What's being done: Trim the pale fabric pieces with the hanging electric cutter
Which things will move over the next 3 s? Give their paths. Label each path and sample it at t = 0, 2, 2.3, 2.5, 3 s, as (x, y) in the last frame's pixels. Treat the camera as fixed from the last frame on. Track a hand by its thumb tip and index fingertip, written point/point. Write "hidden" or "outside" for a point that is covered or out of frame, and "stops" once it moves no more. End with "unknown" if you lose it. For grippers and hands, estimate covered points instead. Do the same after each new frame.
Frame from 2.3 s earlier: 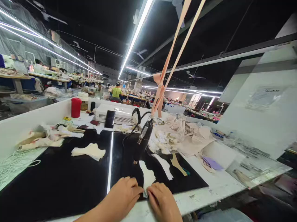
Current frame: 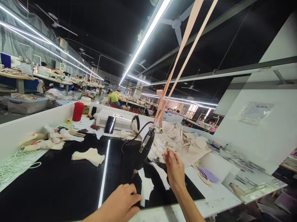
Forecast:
sheer pale grey fabric piece: hidden (86, 203) (97, 208) (99, 206) (94, 196)
left hand: (136, 209)/(141, 206) (90, 188)/(86, 189) (99, 190)/(93, 193) (102, 186)/(97, 192) (94, 189)/(90, 200)

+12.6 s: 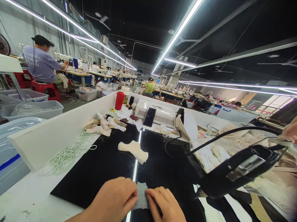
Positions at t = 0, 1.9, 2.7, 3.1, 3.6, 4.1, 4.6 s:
black hanging electric cutter: (237, 171) (237, 171) (190, 165) (187, 164) (187, 164) (182, 164) (179, 162)
sheer pale grey fabric piece: (141, 196) (153, 210) (152, 208) (152, 207) stops
left hand: (133, 197)/(132, 202) outside/(146, 210) outside/(148, 208) (147, 206)/(147, 208) (148, 209)/(147, 208) (147, 209)/(148, 208) (146, 212)/(148, 207)

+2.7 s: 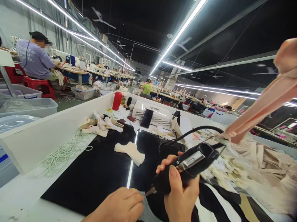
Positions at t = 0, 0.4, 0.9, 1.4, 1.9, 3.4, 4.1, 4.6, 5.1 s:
black hanging electric cutter: (187, 167) (183, 167) (183, 166) (179, 166) (175, 165) (221, 197) (233, 204) (201, 194) (175, 179)
sheer pale grey fabric piece: (148, 211) (147, 210) (148, 210) (146, 209) (146, 209) (147, 209) (148, 212) (140, 207) (132, 212)
left hand: outside/(143, 211) (143, 209)/(142, 210) (144, 212)/(143, 211) (142, 212)/(143, 211) (142, 215)/(144, 209) outside/(148, 214) outside/(150, 217) (119, 219)/(130, 202) (115, 214)/(119, 210)
right hand: (172, 164)/(180, 158) (170, 162)/(177, 157) (169, 161)/(177, 156) (167, 161)/(174, 156) (163, 159)/(171, 155) (202, 187)/(209, 180) (208, 192)/(214, 184) (184, 188)/(188, 177) (161, 174)/(168, 164)

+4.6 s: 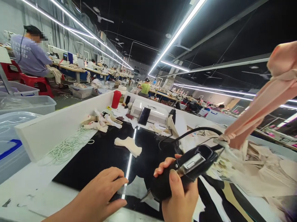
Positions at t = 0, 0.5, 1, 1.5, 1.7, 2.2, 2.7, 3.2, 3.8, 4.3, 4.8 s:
black hanging electric cutter: (184, 171) (165, 161) (161, 162) (160, 163) (156, 163) (155, 163) (156, 164) (182, 159) (170, 157) (169, 156) (166, 159)
sheer pale grey fabric piece: (138, 189) (131, 193) (129, 195) (127, 196) (124, 195) (124, 195) (126, 195) (137, 193) (135, 189) stops
left hand: (120, 198)/(129, 185) (116, 195)/(120, 191) (117, 198)/(118, 195) (114, 197)/(119, 192) (113, 197)/(116, 197) (111, 195)/(116, 195) (113, 197)/(119, 194) (128, 194)/(137, 183) (127, 204)/(141, 180) (124, 203)/(141, 177) (123, 204)/(140, 179)
right hand: (172, 166)/(176, 159) (154, 157)/(160, 151) (148, 160)/(155, 153) (149, 160)/(155, 154) (146, 162)/(152, 154) (144, 162)/(150, 154) (146, 163)/(152, 154) (166, 152)/(175, 150) (158, 152)/(166, 148) (156, 151)/(164, 148) (153, 154)/(160, 149)

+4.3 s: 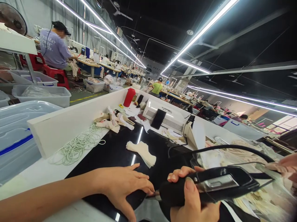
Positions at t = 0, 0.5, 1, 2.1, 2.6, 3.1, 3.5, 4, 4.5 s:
black hanging electric cutter: (207, 186) (208, 193) (206, 193) (227, 193) (209, 187) (214, 196) (220, 203) (226, 218) (223, 213)
sheer pale grey fabric piece: (149, 210) (148, 212) (148, 213) (145, 194) (145, 200) stops
left hand: outside/(158, 197) outside/(157, 200) outside/(158, 200) (129, 171)/(137, 184) outside/(156, 200) outside/(156, 201) outside/(155, 196) outside/(156, 196) outside/(156, 195)
right hand: (186, 175)/(196, 170) (186, 180)/(194, 173) (185, 181)/(193, 174) (204, 176)/(215, 174) (193, 176)/(201, 173) (197, 182)/(204, 179) (203, 189)/(208, 184) (208, 204)/(210, 195) (203, 198)/(210, 192)

